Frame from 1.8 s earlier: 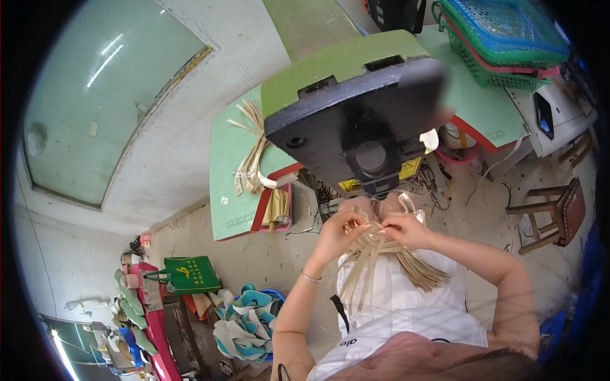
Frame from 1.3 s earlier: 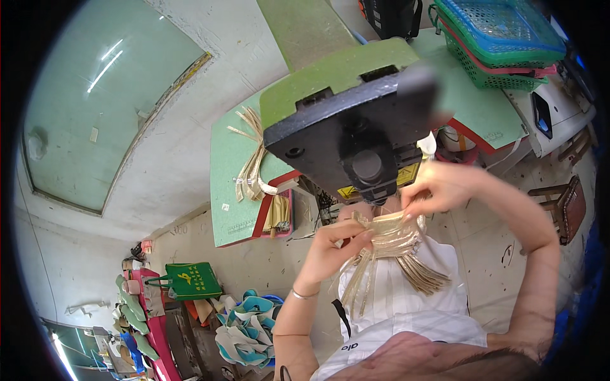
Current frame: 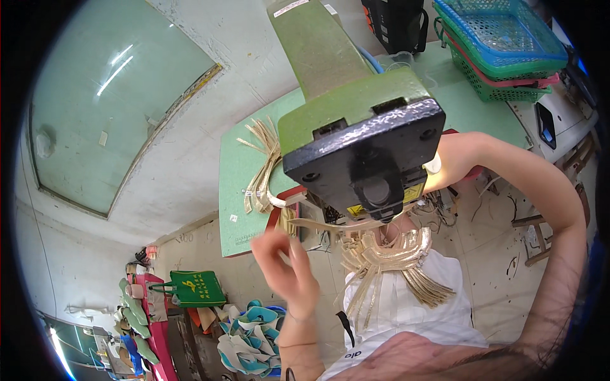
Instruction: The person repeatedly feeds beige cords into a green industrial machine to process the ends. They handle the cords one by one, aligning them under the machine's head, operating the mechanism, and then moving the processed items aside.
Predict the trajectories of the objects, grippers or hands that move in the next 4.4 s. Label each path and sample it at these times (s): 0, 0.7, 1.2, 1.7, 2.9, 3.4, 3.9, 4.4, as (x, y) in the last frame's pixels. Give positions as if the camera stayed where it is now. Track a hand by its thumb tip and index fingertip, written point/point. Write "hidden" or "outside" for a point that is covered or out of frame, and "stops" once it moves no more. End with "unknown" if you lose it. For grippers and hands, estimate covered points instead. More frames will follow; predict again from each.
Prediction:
beige-gold forked strap: (357, 226) (367, 227) (389, 261) (409, 220) (400, 213) (411, 205) (378, 223) (379, 223)
left hand: (296, 241)/(280, 228) (372, 234)/(384, 236) (401, 284)/(409, 281) (389, 229)/(388, 232) (375, 232)/(371, 232) (376, 229)/(378, 233) (348, 245)/(356, 247) (343, 236)/(344, 230)
right hand: (414, 200)/(414, 186) (398, 215)/(387, 192) (395, 258)/(389, 251) (433, 200)/(441, 228) (411, 188)/(411, 165) (442, 168)/(417, 192) (414, 211)/(407, 215) (390, 219)/(391, 218)

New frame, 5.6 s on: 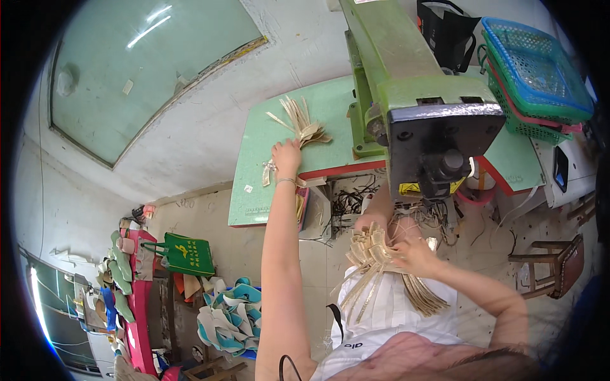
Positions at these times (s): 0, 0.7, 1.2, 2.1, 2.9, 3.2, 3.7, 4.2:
left hand: (296, 143)/(288, 142) outside outside (195, 251)/(203, 240) (267, 376)/(260, 364) (270, 380)/(263, 369) (360, 230)/(357, 223) (389, 242)/(388, 251)
right hand: (396, 260)/(397, 249) (388, 266)/(391, 253) (389, 268)/(390, 254) (391, 266)/(392, 255) (391, 267)/(393, 256) (391, 266)/(394, 255) (387, 264)/(391, 255) (422, 253)/(419, 250)

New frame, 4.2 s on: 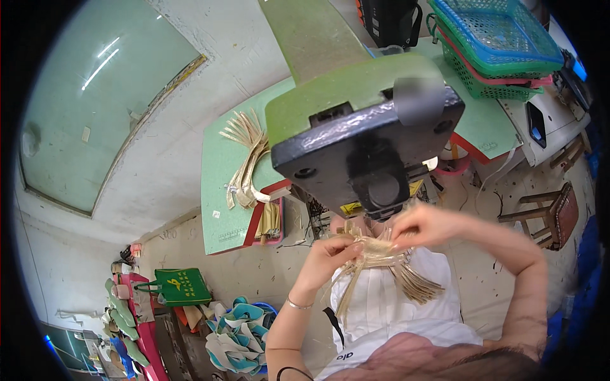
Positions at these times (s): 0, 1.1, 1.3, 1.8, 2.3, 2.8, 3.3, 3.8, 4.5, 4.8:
beige-gold forked strap: (377, 245) (341, 221) (345, 221) (346, 219) (352, 236) (396, 221) (401, 213) (368, 221) (375, 216) (389, 214)
left hand: (361, 244)/(364, 253) (281, 205)/(290, 202) (300, 258)/(296, 248) (380, 224)/(393, 222) (339, 249)/(354, 251) (381, 232)/(387, 233) (372, 224)/(383, 232) (355, 231)/(356, 227) (365, 225)/(367, 228) (369, 222)/(374, 229)
right hand: (399, 248)/(395, 245) (407, 188)/(408, 175) (399, 193)/(387, 177) (398, 209)/(376, 186) (385, 252)/(383, 229) (416, 187)/(417, 226) (419, 207)/(424, 223) (385, 217)/(381, 200) (435, 171)/(413, 200) (436, 185)/(416, 182)

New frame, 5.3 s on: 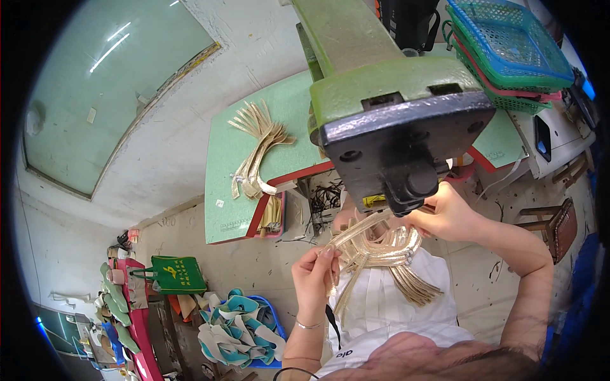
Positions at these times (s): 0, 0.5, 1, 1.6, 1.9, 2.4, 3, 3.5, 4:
beige-gold forked strap: (372, 221) (378, 218) (382, 231) (245, 136) (258, 151) hidden hidden hidden hidden
beige-gold forked strap: hidden hidden hidden hidden hidden (376, 246) (415, 210) (371, 218) (356, 214)
left hand: (328, 250)/(339, 254) (375, 226)/(371, 218) (365, 227)/(374, 238) (239, 150)/(247, 156) (264, 146)/(246, 140) (366, 253)/(362, 246) (395, 221)/(406, 235) (332, 212)/(343, 219) (335, 253)/(336, 238)
right hand: (404, 216)/(398, 218) (400, 209)/(403, 207) (411, 217)/(410, 225) (387, 243)/(387, 245) (377, 260)/(376, 246) (390, 257)/(387, 251) (428, 200)/(427, 182) (417, 199)/(398, 179) (419, 206)/(399, 185)

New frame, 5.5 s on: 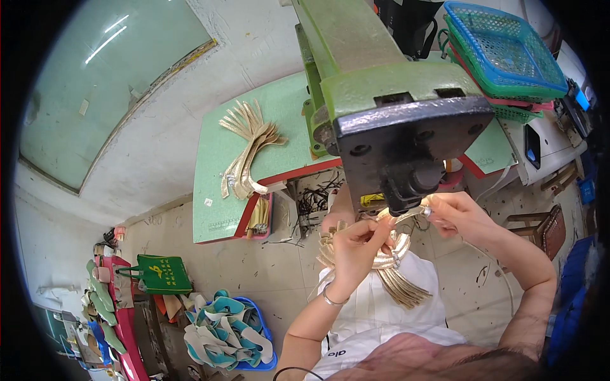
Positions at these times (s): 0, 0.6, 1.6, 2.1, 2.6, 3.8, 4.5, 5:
beige-gold forked strap: (408, 212) (406, 213) (384, 217) (371, 219) (398, 208) (355, 220) (363, 227) (249, 140)
left hand: (387, 221)/(392, 229) (373, 219)/(379, 232) (366, 232)/(369, 240) (352, 236)/(357, 240) (366, 222)/(371, 231) (310, 239)/(318, 236) (344, 237)/(355, 244) (234, 151)/(235, 155)
right hand: (430, 198)/(426, 222) (422, 208)/(415, 219) (403, 205)/(426, 212) (391, 212)/(395, 206) (419, 202)/(415, 201) (386, 217)/(386, 215) (389, 218)/(393, 232) (519, 331)/(484, 319)

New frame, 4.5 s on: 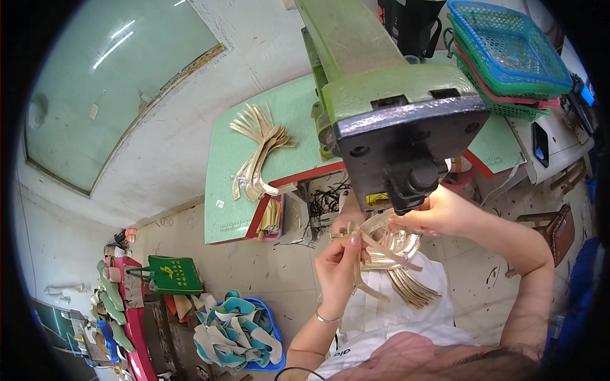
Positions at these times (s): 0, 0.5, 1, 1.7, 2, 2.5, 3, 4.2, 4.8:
beige-gold forked strap: (372, 227) (259, 142) hidden hidden hidden hidden hidden hidden hidden
beige-gold forked strap: hidden hidden hidden (381, 248) (393, 249) (417, 211) (360, 220) (357, 223) (393, 239)
left hand: (353, 237)/(364, 244) (245, 153)/(246, 156) (320, 199)/(315, 186) (362, 245)/(358, 245) (373, 241)/(374, 244) (389, 222)/(395, 224) (316, 207)/(324, 206) (351, 231)/(362, 234) (397, 250)/(399, 240)
right hand: (397, 218)/(401, 232) (522, 331)/(490, 319) (525, 335)/(491, 317) (518, 336)/(494, 317) (415, 238)/(414, 241) (423, 196)/(423, 182) (421, 207)/(402, 181) (396, 223)/(398, 208) (417, 239)/(418, 249)

